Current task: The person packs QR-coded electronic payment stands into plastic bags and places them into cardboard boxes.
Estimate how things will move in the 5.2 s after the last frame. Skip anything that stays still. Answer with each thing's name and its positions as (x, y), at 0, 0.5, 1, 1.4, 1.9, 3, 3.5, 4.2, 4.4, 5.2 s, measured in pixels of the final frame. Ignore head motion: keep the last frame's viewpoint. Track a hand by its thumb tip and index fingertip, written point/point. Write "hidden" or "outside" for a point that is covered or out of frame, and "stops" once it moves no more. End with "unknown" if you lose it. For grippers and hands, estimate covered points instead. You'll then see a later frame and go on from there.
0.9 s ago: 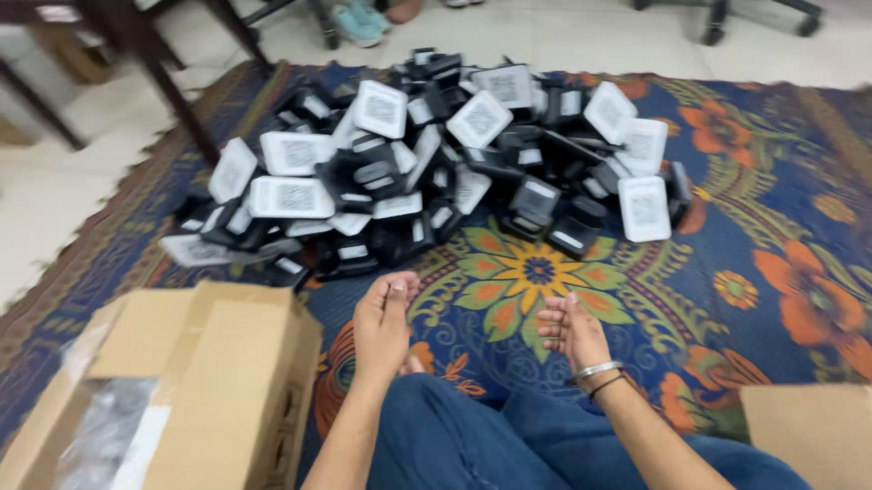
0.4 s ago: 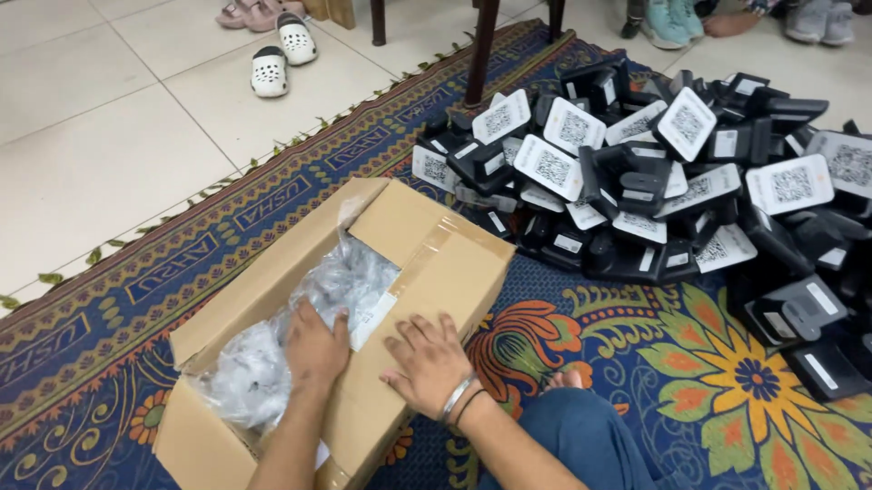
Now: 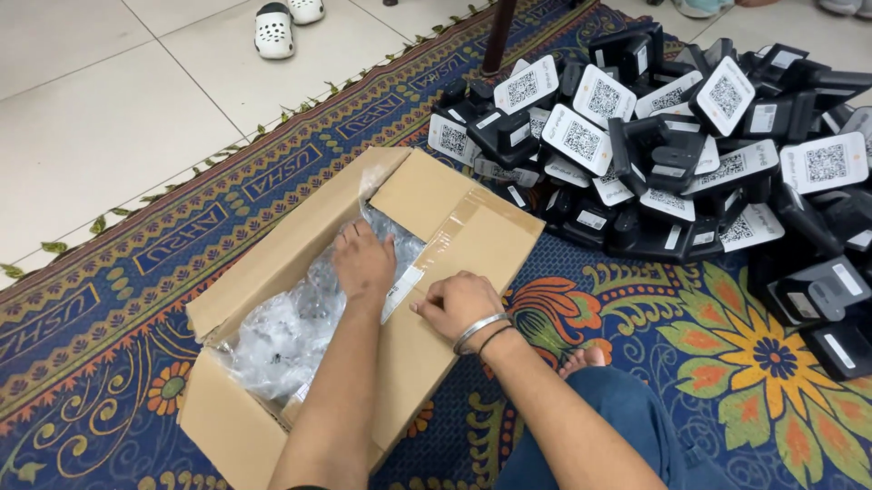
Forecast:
clear plastic bag: (368, 218) (366, 192) (525, 253) (732, 349) (799, 430) (848, 465) (823, 457) (785, 448) (760, 416) (774, 349)
black QR payment stand with white face: (822, 290) (822, 290) (822, 290) (822, 290) (822, 290) (822, 290) (822, 290) (822, 290) (822, 290) (824, 313)
left hand: (391, 240)/(360, 225) (361, 210)/(356, 207) (554, 292)/(556, 283) (646, 339)/(652, 320) (740, 362)/(752, 358) outside (772, 419)/(761, 413) (770, 399)/(776, 398) (758, 369)/(766, 374) (772, 313)/(751, 320)
right hand: (413, 306)/(434, 312) (433, 305)/(436, 302) (554, 270)/(540, 275) (808, 396)/(798, 383) outside/(839, 485) (805, 469)/(815, 471) (847, 485)/outside (790, 462)/(799, 477) (788, 447)/(784, 459) (793, 324)/(825, 323)

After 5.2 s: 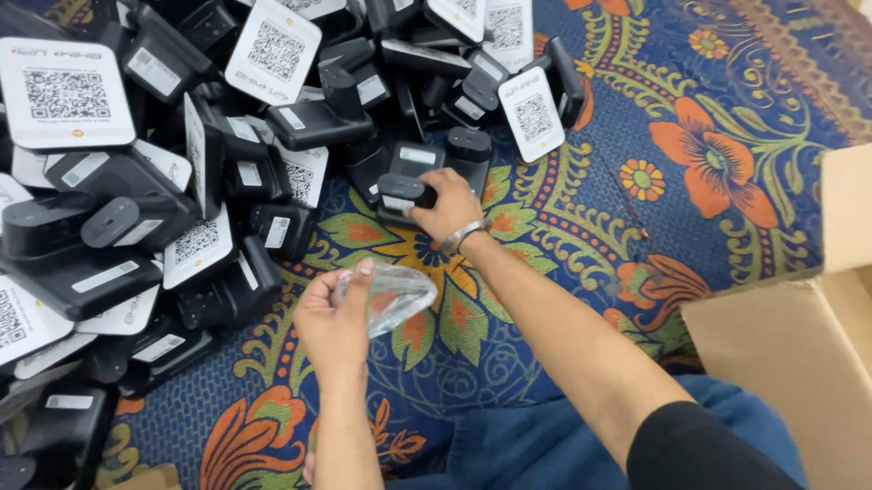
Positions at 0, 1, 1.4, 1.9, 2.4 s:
clear plastic bag: (392, 297) (416, 350) (434, 350) (469, 350) (462, 344)
black QR payment stand with white face: (410, 181) (529, 337) (545, 359) (494, 407) (472, 360)
left hand: (361, 264)/(362, 279) (403, 323)/(400, 320) (420, 313)/(417, 314) (474, 352)/(471, 340) (543, 366)/(529, 353)
right hand: (407, 210)/(423, 181) (526, 357)/(543, 324) (569, 360)/(544, 348) (493, 396)/(505, 388) (491, 384)/(483, 372)

